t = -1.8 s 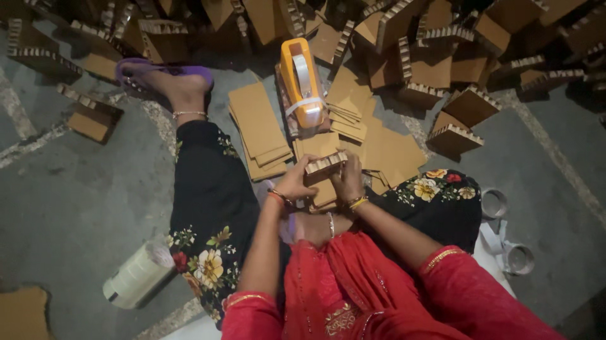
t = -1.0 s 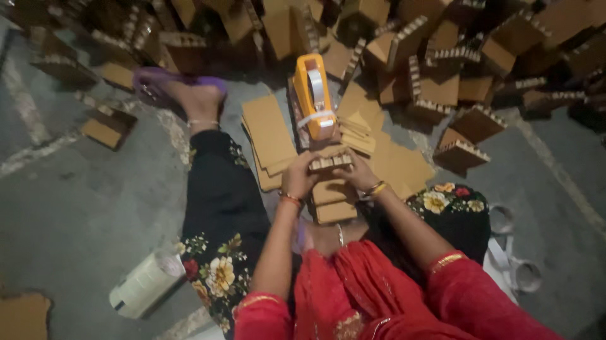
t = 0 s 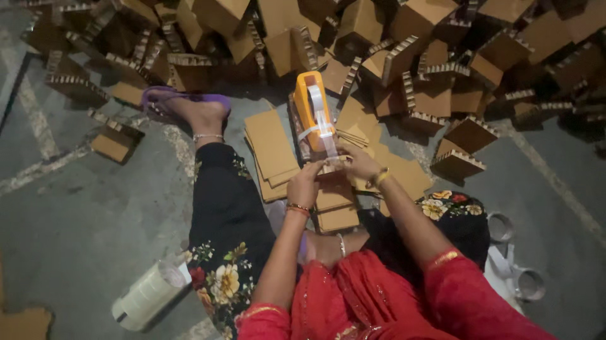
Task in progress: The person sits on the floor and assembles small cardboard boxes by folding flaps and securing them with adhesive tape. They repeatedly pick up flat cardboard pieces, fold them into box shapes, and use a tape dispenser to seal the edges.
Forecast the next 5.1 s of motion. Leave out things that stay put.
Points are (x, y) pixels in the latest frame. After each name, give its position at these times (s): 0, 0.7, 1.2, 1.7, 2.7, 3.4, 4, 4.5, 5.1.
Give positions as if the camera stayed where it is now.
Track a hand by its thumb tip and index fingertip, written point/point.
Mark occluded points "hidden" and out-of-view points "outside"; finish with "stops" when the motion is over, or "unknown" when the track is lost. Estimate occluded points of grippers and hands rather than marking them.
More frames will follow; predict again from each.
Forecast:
left hand: (313, 178)/(322, 162) (317, 180)/(317, 168) (309, 192)/(294, 177) (319, 179)/(323, 160) (322, 170)/(329, 159) (335, 184)/(336, 161) (323, 176)/(326, 155) (318, 176)/(322, 156) (321, 178)/(326, 160)
right hand: (334, 160)/(335, 151) (354, 161)/(346, 158) (338, 176)/(330, 157) (323, 120)/(327, 124) (332, 149)/(337, 149) (342, 183)/(342, 168) (330, 127)/(335, 134) (338, 144)/(338, 149) (324, 150)/(323, 150)

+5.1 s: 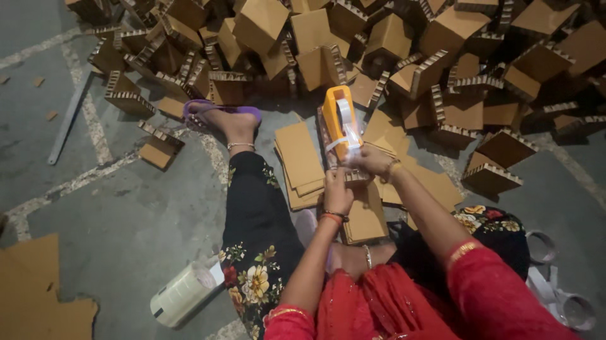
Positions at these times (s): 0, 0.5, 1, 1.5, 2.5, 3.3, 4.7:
folded honeycomb cardboard corner piece: (355, 181) (367, 191) (368, 204) (367, 200) (379, 195) (230, 82) (230, 82)
folded honeycomb cardboard corner piece: (417, 76) (417, 76) (417, 76) (417, 76) (417, 76) (415, 76) (359, 218)
left hand: (345, 190)/(349, 172) (354, 199)/(367, 183) (356, 203)/(371, 195) (356, 200)/(369, 192) (363, 207)/(371, 191) (364, 220)/(352, 187) (349, 185)/(341, 169)
right hand: (348, 163)/(347, 162) (382, 177)/(372, 174) (376, 192)/(370, 186) (375, 183)/(376, 177) (388, 172)/(379, 171) (409, 80)/(418, 69) (378, 211)/(369, 200)

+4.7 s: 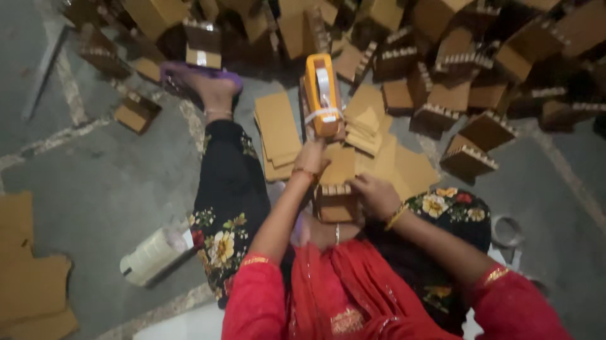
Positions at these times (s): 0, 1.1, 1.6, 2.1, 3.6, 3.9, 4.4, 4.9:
folded honeycomb cardboard corner piece: (337, 198) (337, 179) (343, 178) (338, 172) (336, 166) (343, 172) (317, 156) (331, 167)
left hand: (332, 164)/(325, 148) (325, 176)/(328, 160) (326, 172)/(330, 158) (324, 173)/(330, 158) (322, 162)/(330, 150) (333, 177)/(340, 167) (314, 174)/(301, 168) (322, 161)/(328, 148)
right hand: (356, 193)/(348, 182) (388, 153)/(404, 143) (354, 184)/(359, 162) (347, 171)/(347, 152) (329, 130)/(332, 128) (345, 152)/(345, 151) (334, 170)/(338, 145) (341, 149)/(340, 139)

